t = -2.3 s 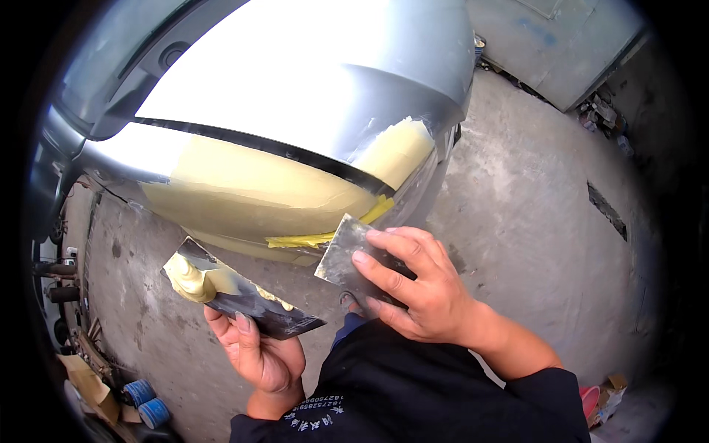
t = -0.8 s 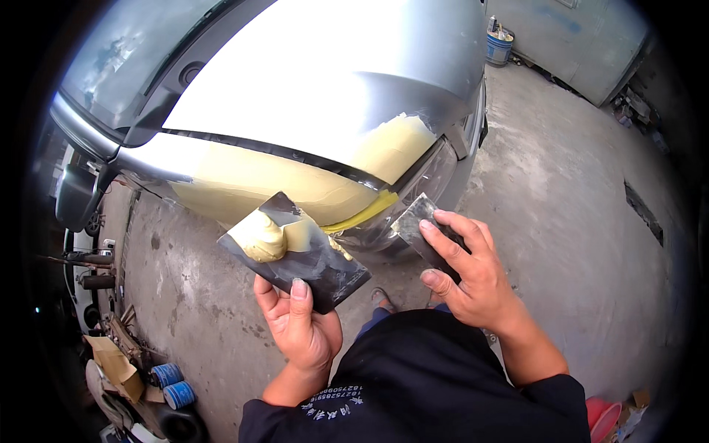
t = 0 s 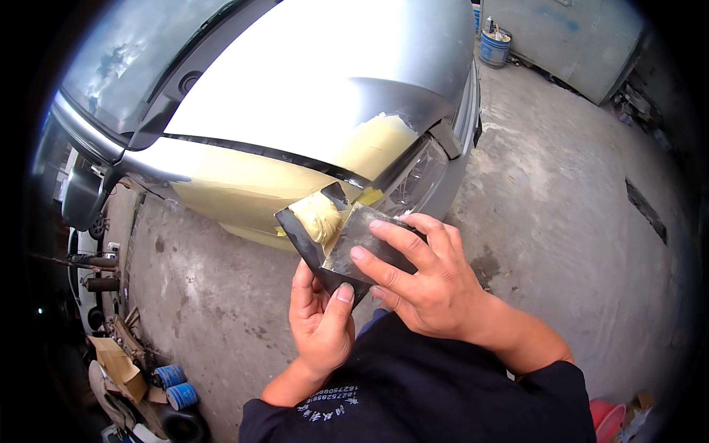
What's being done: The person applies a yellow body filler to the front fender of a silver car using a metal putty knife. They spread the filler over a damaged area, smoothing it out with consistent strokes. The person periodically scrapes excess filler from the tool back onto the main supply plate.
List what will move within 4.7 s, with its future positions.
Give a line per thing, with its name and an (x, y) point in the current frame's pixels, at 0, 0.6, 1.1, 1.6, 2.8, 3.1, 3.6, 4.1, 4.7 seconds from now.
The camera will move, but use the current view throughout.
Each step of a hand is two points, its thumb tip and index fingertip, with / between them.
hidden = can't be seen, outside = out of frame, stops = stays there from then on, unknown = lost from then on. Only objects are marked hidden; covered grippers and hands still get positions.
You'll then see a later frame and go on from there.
dark metal filler supply plate: (319, 235) (304, 264) (296, 262) (295, 263) (301, 255) (297, 259) (301, 252) stops
gray metal putty scraper: (371, 246) (385, 152) (394, 171) (382, 170) (408, 146) (397, 149) (409, 136) (394, 178) (409, 173)
left hand: (347, 291)/(315, 243) (315, 303)/(285, 262) (304, 296)/(277, 260) (301, 296)/(276, 261) (305, 287)/(282, 250) (298, 289)/(275, 255) (302, 283)/(279, 247) unknown
right hand: (387, 290)/(365, 255) (392, 181)/(373, 152) (410, 204)/(387, 173) (396, 196)/(374, 169) (419, 180)/(401, 145) (410, 184)/(390, 151) (415, 165)/(406, 130) (401, 215)/(385, 180) (408, 206)/(400, 167)

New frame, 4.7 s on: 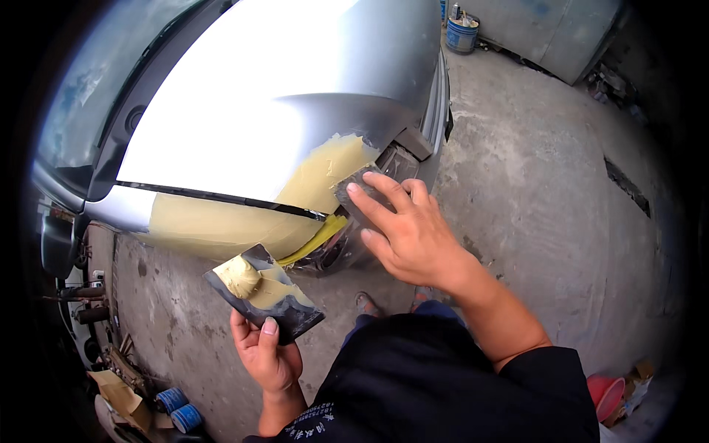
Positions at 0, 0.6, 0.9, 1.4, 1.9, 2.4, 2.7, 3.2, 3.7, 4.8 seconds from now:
dark metal filler supply plate: (264, 293) (260, 293) (260, 291) (259, 293) (261, 295) (263, 296) (279, 285) (227, 302) (249, 308) (251, 296)
gray metal putty scraper: (369, 197) (360, 210) (360, 206) (364, 204) (352, 212) (365, 214) (353, 248) (367, 211) (346, 164) (380, 176)
right hand: (372, 233)/(358, 192) (362, 249)/(351, 205) (368, 251)/(350, 210) (368, 248)/(351, 211) (352, 248)/(338, 218) (367, 251)/(355, 218) (362, 292)/(346, 255) (372, 253)/(359, 219) (355, 193)/(340, 163) (381, 206)/(378, 167)

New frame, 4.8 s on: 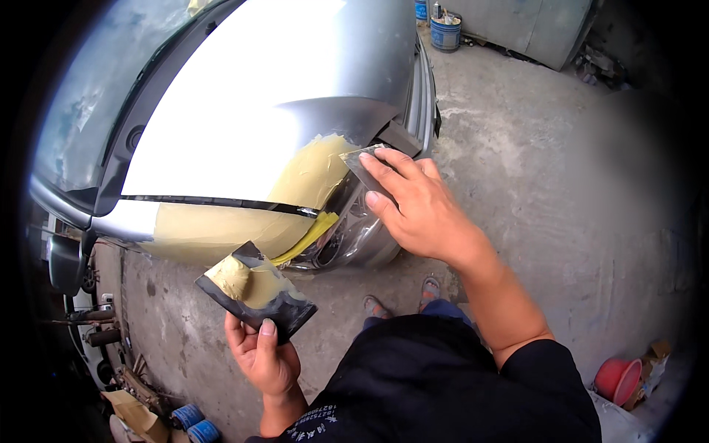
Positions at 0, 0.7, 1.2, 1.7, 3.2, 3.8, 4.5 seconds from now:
gray metal putty scraper: (371, 169) (322, 209) (337, 176) (355, 180) (349, 225) (340, 235) (328, 201)
right hand: (374, 197)/(369, 161) (322, 239)/(324, 197) (340, 197)/(343, 165) (354, 209)/(353, 169) (353, 255)/(336, 230) (365, 272)/(333, 238) (351, 232)/(320, 203)

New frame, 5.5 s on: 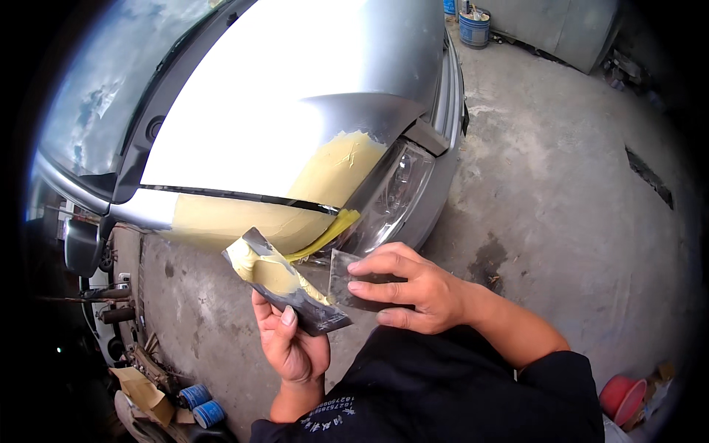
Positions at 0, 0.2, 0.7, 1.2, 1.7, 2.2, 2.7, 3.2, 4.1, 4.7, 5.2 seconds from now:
dark metal filler supply plate: (285, 281) (270, 286) (273, 285) (281, 284) (280, 284) (273, 288) (284, 281) (272, 289) (277, 283) (274, 283) (270, 270)
gray metal putty scraper: (366, 281) (358, 199) (357, 172) (393, 191) (407, 180) (370, 193) (361, 304) (385, 187) (386, 210) (369, 286) (355, 273)
left hand: (290, 318)/(262, 276) (277, 320)/(247, 278) (276, 316)/(249, 279) (285, 315)/(258, 276) (285, 319)/(257, 277) (277, 317)/(252, 282) (285, 313)/(265, 272) (274, 320)/(251, 282) (279, 318)/(256, 276) (280, 316)/(252, 276) (291, 310)/(254, 279)
right hand: (384, 320)/(355, 292) (374, 245)/(350, 209) (375, 205)/(351, 172) (403, 229)/(384, 196) (409, 213)/(405, 173) (369, 228)/(369, 185) (378, 328)/(352, 289) (378, 213)/(383, 174) (399, 210)/(380, 188) (385, 318)/(368, 286) (375, 302)/(353, 280)

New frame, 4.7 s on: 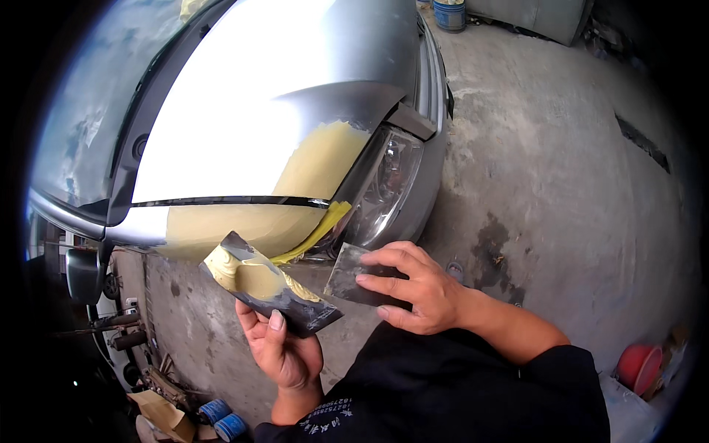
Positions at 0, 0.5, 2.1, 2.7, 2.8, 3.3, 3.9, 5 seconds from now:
gray metal putty scraper: (366, 277) (350, 265) (321, 169) (340, 187) (348, 190) (368, 234) (381, 139) (345, 212)
right hand: (386, 309)/(364, 277) (374, 293)/(348, 273) (340, 207)/(311, 179) (364, 223)/(333, 196) (369, 223)/(342, 199) (386, 275)/(362, 241) (384, 170)/(384, 133) (357, 249)/(349, 208)

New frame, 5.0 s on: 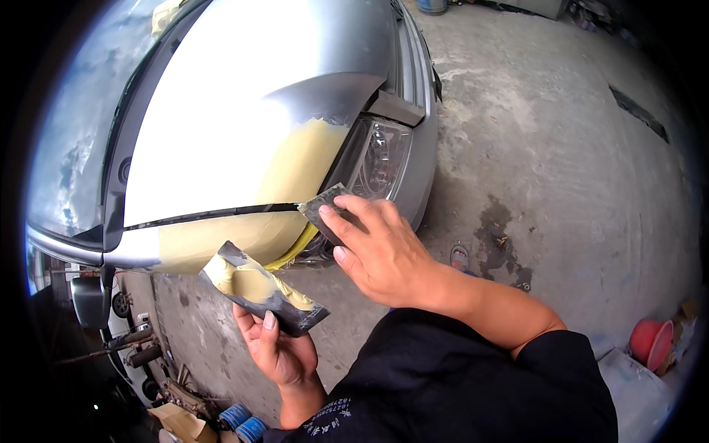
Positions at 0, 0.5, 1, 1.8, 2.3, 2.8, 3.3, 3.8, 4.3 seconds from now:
dark metal filler supply plate: (263, 288) (266, 287) (350, 295) (280, 335) (282, 334) (301, 324) (310, 331) (463, 355) (447, 367)
gray metal putty scraper: (329, 214) (390, 258) (405, 274) (334, 203) (295, 180) (343, 322) (416, 339) (490, 332) (524, 355)
left hand: (270, 321)/(240, 286) (277, 323)/(242, 284) (352, 323)/(325, 281) (293, 358)/(264, 333) (294, 356)/(268, 331) (310, 348)/(287, 320) (331, 357)/(292, 334) (467, 364)/(468, 349) (445, 383)/(437, 367)
right hand: (346, 250)/(333, 208) (418, 283)/(393, 252) (409, 262)/(381, 257) (370, 210)/(324, 186) (335, 170)/(298, 168) (384, 329)/(333, 331) (433, 342)/(423, 307) (499, 334)/(486, 302) (536, 358)/(533, 344)

